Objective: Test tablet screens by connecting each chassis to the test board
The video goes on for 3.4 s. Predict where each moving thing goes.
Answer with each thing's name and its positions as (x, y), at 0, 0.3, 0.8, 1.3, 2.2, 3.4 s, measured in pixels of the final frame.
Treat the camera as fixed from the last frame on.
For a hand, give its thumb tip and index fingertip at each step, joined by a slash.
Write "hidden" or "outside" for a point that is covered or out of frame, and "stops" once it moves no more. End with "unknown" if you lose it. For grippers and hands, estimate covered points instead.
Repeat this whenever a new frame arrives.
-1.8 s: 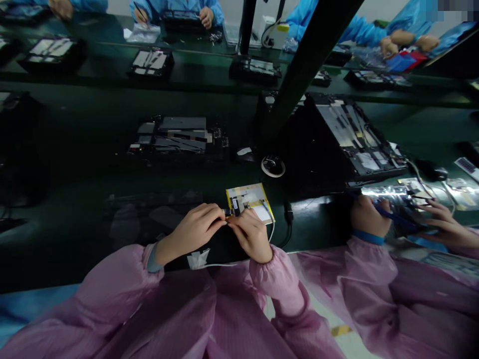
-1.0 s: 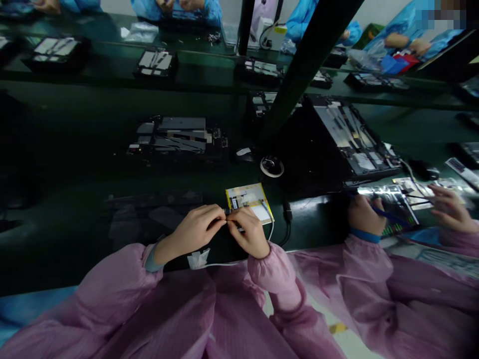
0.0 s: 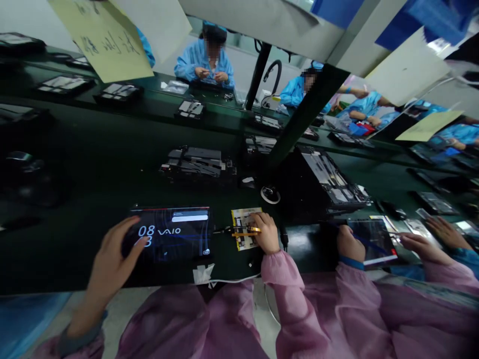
black tablet chassis with screen: (171, 234) (177, 230) (183, 223) (186, 224) (179, 226) (192, 218)
left hand: (144, 240)/(138, 220) (132, 231)/(132, 217) (134, 218)/(137, 205) (134, 220)/(136, 213) (128, 220)/(135, 211) (129, 225)/(135, 215)
right hand: (258, 223)/(251, 215) (234, 251)/(224, 237) (187, 255)/(185, 240) (210, 255)/(202, 244) (156, 189)/(152, 192) (238, 217)/(239, 211)

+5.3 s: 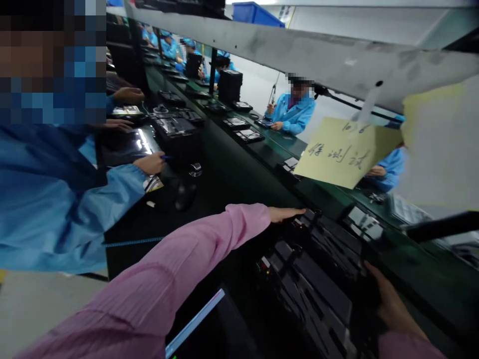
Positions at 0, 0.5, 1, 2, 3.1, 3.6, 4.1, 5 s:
black tablet chassis with screen: (210, 334) (210, 334) (210, 334) (218, 357) hidden (196, 335) (202, 339) hidden
stack of tablet chassis: (333, 244) (274, 195) (207, 230) stops

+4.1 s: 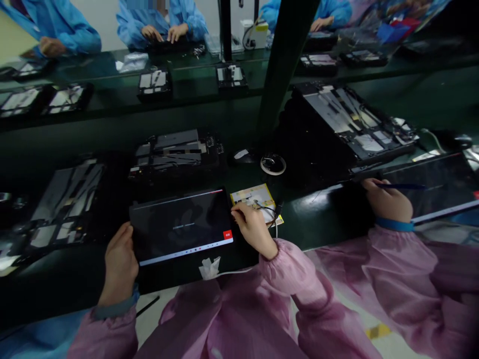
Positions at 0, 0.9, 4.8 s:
black tablet chassis with screen: (182, 226) hidden (199, 214)

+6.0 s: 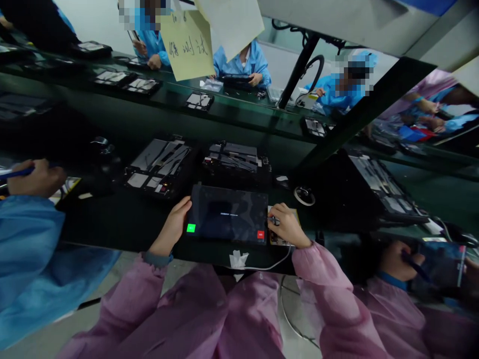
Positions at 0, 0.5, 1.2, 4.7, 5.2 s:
left hand: (192, 201)/(193, 196) (188, 203)/(188, 198) (188, 204)/(186, 200) (193, 200)/(192, 202) (225, 216)/(224, 201)
right hand: (270, 219)/(268, 221) (316, 225)/(318, 217) (258, 245)/(252, 229) (288, 224)/(283, 217) (302, 223)/(291, 218)

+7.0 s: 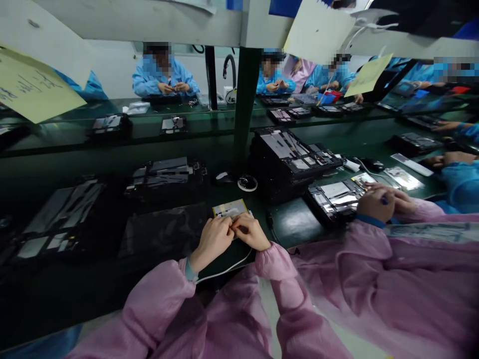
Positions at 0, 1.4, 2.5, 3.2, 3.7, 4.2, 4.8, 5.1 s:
black tablet chassis with screen: (163, 232) (144, 232) (96, 233) (136, 236) (87, 199) (153, 138) (87, 152) (87, 152)
black tablet chassis with screen: (165, 174) (165, 174) (165, 174) (165, 174) (165, 174) (165, 174) (159, 172) (159, 215)
orange flex cable: (233, 225) (218, 213) hidden (230, 226) stops
left hand: (228, 229)/(231, 229) (210, 221)/(213, 225) (90, 247)/(98, 235) (126, 271)/(124, 250) (111, 222)/(125, 216) (137, 193)/(128, 183) (119, 192)/(124, 187) (105, 256)/(105, 244)
right hand: (233, 228)/(232, 232) (217, 222)/(221, 218) (207, 221)/(197, 216) (209, 252)/(202, 233) (208, 203)/(212, 197) (204, 135)/(208, 135) (197, 169)/(197, 166) (207, 210)/(209, 200)

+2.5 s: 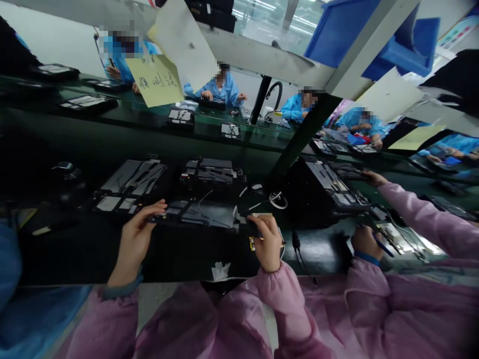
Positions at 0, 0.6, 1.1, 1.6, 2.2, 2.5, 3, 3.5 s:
black tablet chassis with screen: (202, 214) (207, 224) (213, 188) (224, 144) (214, 151) stops
black tablet chassis with screen: (211, 171) (211, 171) (211, 171) (211, 171) (213, 171) (211, 210) (193, 233) (193, 230)
left hand: (158, 221)/(163, 212) (172, 251)/(170, 231) (178, 204)/(183, 203) (190, 184)/(183, 173) (182, 180)/(183, 177) (166, 233)/(163, 222) (207, 256)/(203, 234) (164, 255)/(164, 237)
right hand: (255, 228)/(246, 221) (242, 257)/(240, 237) (257, 212)/(256, 207) (250, 148)/(252, 149) (243, 177)/(241, 174) (252, 218)/(252, 209) (213, 238)/(209, 225) (224, 237)/(218, 233)

